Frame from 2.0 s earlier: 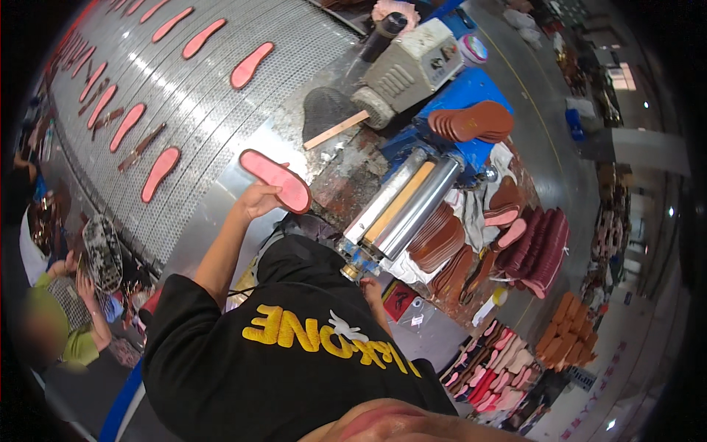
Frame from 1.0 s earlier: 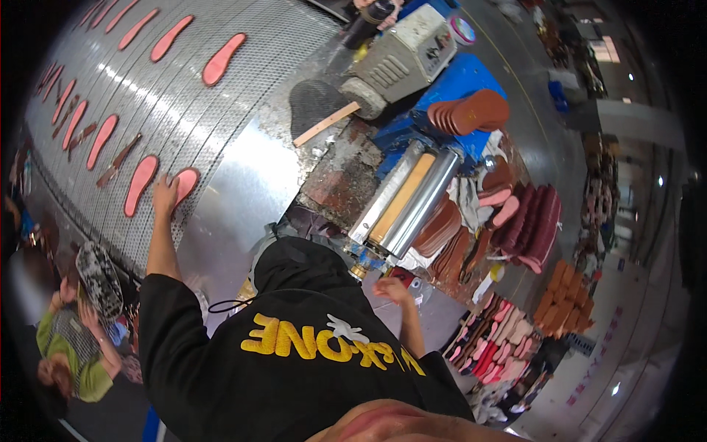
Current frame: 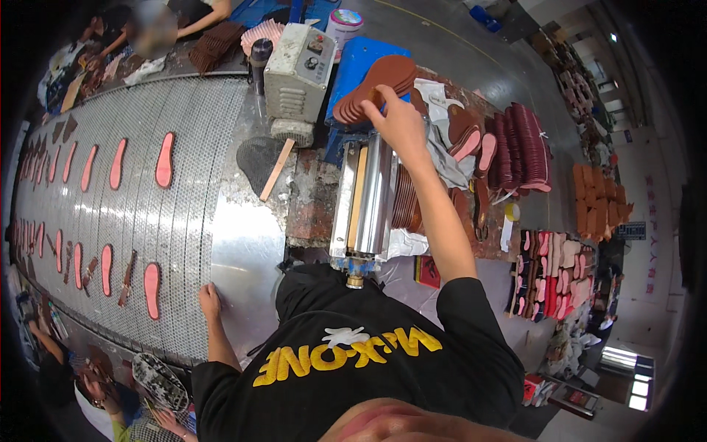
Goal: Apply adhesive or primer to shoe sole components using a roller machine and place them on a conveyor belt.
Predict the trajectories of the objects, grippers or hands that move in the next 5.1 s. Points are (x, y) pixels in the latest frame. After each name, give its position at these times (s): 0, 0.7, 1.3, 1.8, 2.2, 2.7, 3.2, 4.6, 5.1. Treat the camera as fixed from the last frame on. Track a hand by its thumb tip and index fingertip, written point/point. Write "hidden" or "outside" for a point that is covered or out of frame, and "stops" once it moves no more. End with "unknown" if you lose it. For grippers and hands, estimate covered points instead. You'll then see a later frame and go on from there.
brown insole with pink underside: (383, 82) (392, 83) (445, 163) (401, 195) (308, 180) (185, 221) (196, 166) (278, 151) (278, 151)
left hand: (211, 284)/(210, 286) (234, 240)/(234, 242) (261, 253)/(260, 259) (342, 213)/(350, 171) (278, 203)/(286, 167) (172, 249)/(183, 249) (186, 192)/(190, 193) (260, 228)/(255, 230) (276, 176)/(282, 176)
right hand: (367, 107)/(381, 87) (354, 108)/(372, 91) (483, 194)/(481, 196) (429, 195)/(418, 194) (387, 259)/(386, 259) (381, 285)/(381, 286) (396, 296)/(397, 297) (389, 207)/(414, 202) (452, 235)/(440, 213)

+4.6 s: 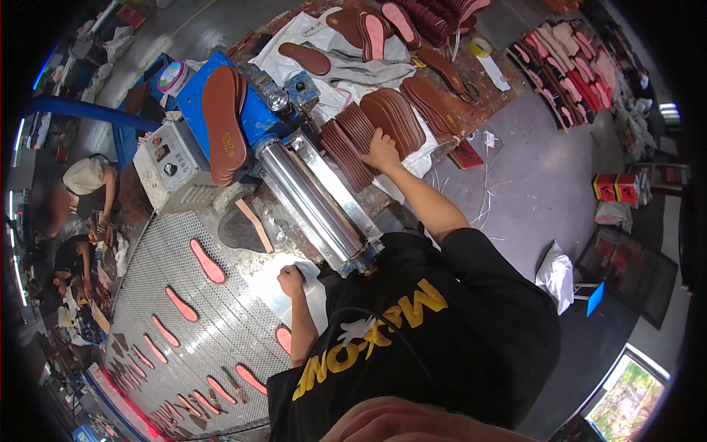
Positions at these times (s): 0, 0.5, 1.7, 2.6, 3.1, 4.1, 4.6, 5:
stack of brown insoles: (389, 122) (384, 129) (344, 222) (311, 178) (397, 123) (384, 123) stops
brown insole with pink underside: hidden hidden hidden hidden (388, 148) (370, 157) (301, 227) (296, 298)
left hand: (291, 266)/(291, 270) (243, 256)/(248, 250) (323, 256)/(275, 211) (303, 231)/(236, 208) (294, 236)/(283, 228) (289, 264)/(282, 253) (301, 243)/(276, 218) (295, 268)/(270, 248)
right hand: (363, 158)/(380, 130) (423, 153)/(398, 136) (387, 224)/(381, 166) (386, 216)/(396, 145) (388, 153)/(401, 140) (403, 164)/(394, 132) (371, 185)/(358, 164) (423, 190)/(416, 191)

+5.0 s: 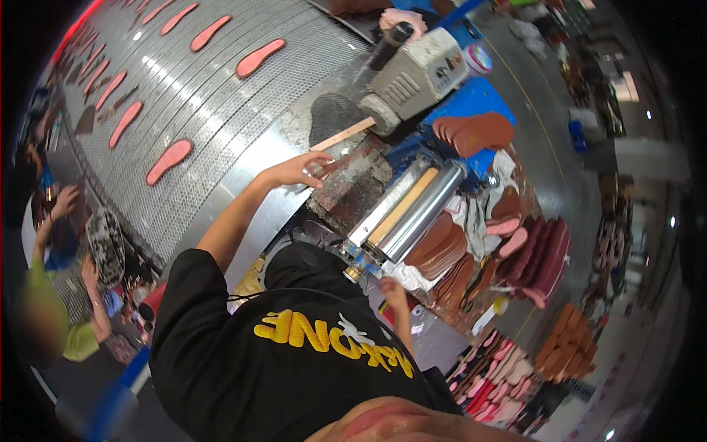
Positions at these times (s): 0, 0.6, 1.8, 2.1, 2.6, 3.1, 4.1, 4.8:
brown insole with pink underside: (294, 197) (197, 191) (212, 184) (215, 185) (214, 190) (213, 197) (213, 197) (176, 208)
brown insole with pink underside: (484, 133) (484, 133) (483, 129) (481, 137) (421, 249) (387, 196) (244, 100) (254, 68)
left hand: (319, 188)/(332, 158) (196, 194)/(204, 192) (202, 191)/(197, 189) (206, 192)/(203, 192) (317, 168)/(321, 147) (334, 193)/(368, 168) (209, 107)/(230, 107) (212, 199)/(208, 199)
right hand: (384, 287)/(381, 281) (377, 283)/(373, 281) (452, 131)/(477, 135) (492, 183)/(504, 168) (446, 272)/(446, 264) (378, 271)/(372, 271) (360, 291)/(356, 288) (364, 287)/(359, 288)

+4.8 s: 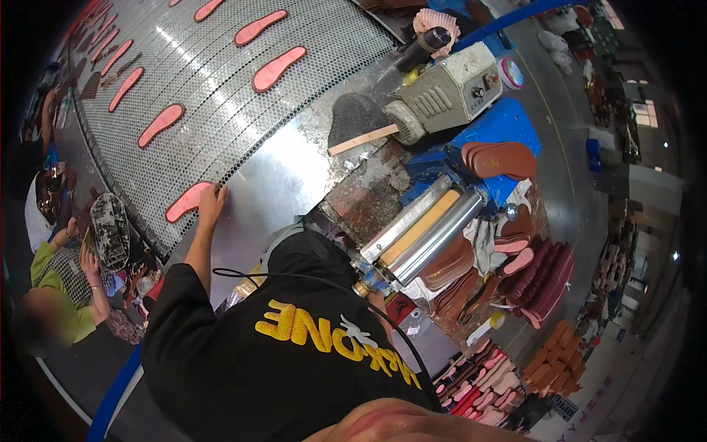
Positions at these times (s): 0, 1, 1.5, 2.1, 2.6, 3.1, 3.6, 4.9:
brown insole with pink underside: (188, 201) (186, 153) (164, 133) stops
brown insole with pink underside: (504, 160) (504, 160) (504, 160) (519, 168) (455, 273) (418, 220) (304, 138) (303, 71)
left hand: (225, 188)/(221, 187) (202, 155)/(191, 153) (285, 178)/(279, 181) (290, 192)/(286, 193) (353, 183)/(355, 173) (378, 209)/(419, 189) (282, 147)/(288, 145) (400, 204)/(428, 184)
right hand: (369, 291)/(364, 291) (370, 294)/(365, 296) (488, 184)/(516, 178) (503, 203)/(509, 197) (480, 303)/(484, 303) (443, 258)/(452, 261) (418, 257)/(424, 263) (451, 279)/(466, 260)

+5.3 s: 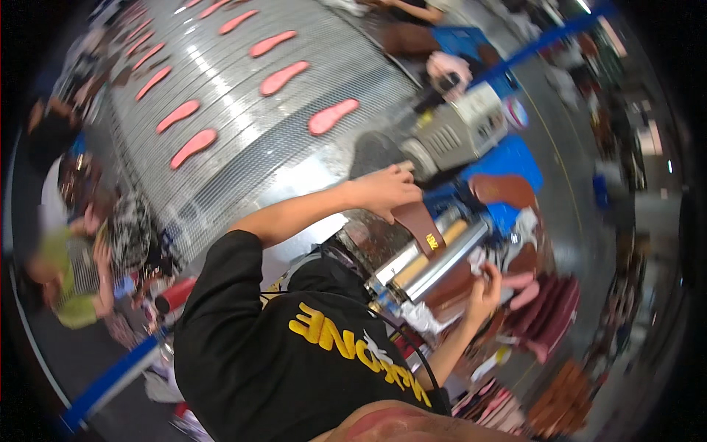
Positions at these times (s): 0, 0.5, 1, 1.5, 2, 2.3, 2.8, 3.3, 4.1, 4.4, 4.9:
brown insole with pink underside: (418, 224) (302, 201) (221, 162) stops
brown insole with pink underside: (505, 190) (505, 190) (505, 190) (517, 190) (514, 185) (524, 201) (503, 220) (448, 298) (387, 203) (293, 158) (313, 134)
left hand: (392, 218)/(420, 198) (308, 212)/(312, 198) (233, 200)/(236, 200) (303, 227)/(303, 225) (305, 229)/(302, 226) (307, 232)/(302, 228) (298, 232)/(293, 230) (387, 225)/(399, 207) (353, 206)/(381, 187) (280, 151)/(287, 158) (303, 130)/(303, 134)
right hand: (481, 280)/(488, 264) (485, 254)/(481, 244) (490, 250)/(490, 238) (467, 175)/(486, 163) (484, 187)/(494, 172) (532, 234)/(537, 226) (502, 262)/(511, 261) (480, 318)/(487, 315) (432, 300)/(431, 297) (433, 304)/(431, 301) (431, 321)/(429, 317)

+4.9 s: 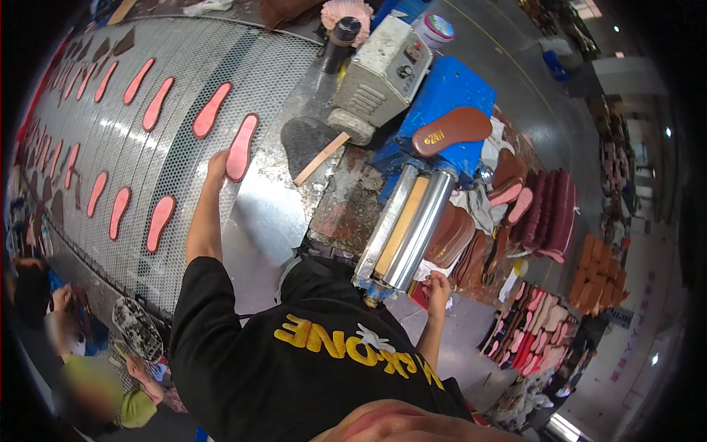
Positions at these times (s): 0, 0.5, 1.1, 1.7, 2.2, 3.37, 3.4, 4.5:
brown insole with pink underside: (241, 147) (248, 131) (251, 124) (251, 124) (251, 124) (245, 123) (246, 122) (231, 121)
brown insole with pink underside: (442, 229) (442, 229) (460, 241) (409, 250) (257, 224) (189, 243) stops
left hand: (229, 149)/(232, 152) (236, 140)/(228, 134) (302, 191)/(305, 182) (373, 240)/(400, 210) (265, 229)/(263, 207) (232, 154)/(236, 153) (232, 154)/(236, 154) (249, 146)/(246, 147)
right hand: (435, 275)/(432, 272) (432, 272)/(435, 270) (435, 256)/(452, 254) (455, 257)/(458, 245) (428, 260)/(424, 256) (433, 288)/(431, 284) (434, 288)/(432, 283) (428, 293)/(426, 288)

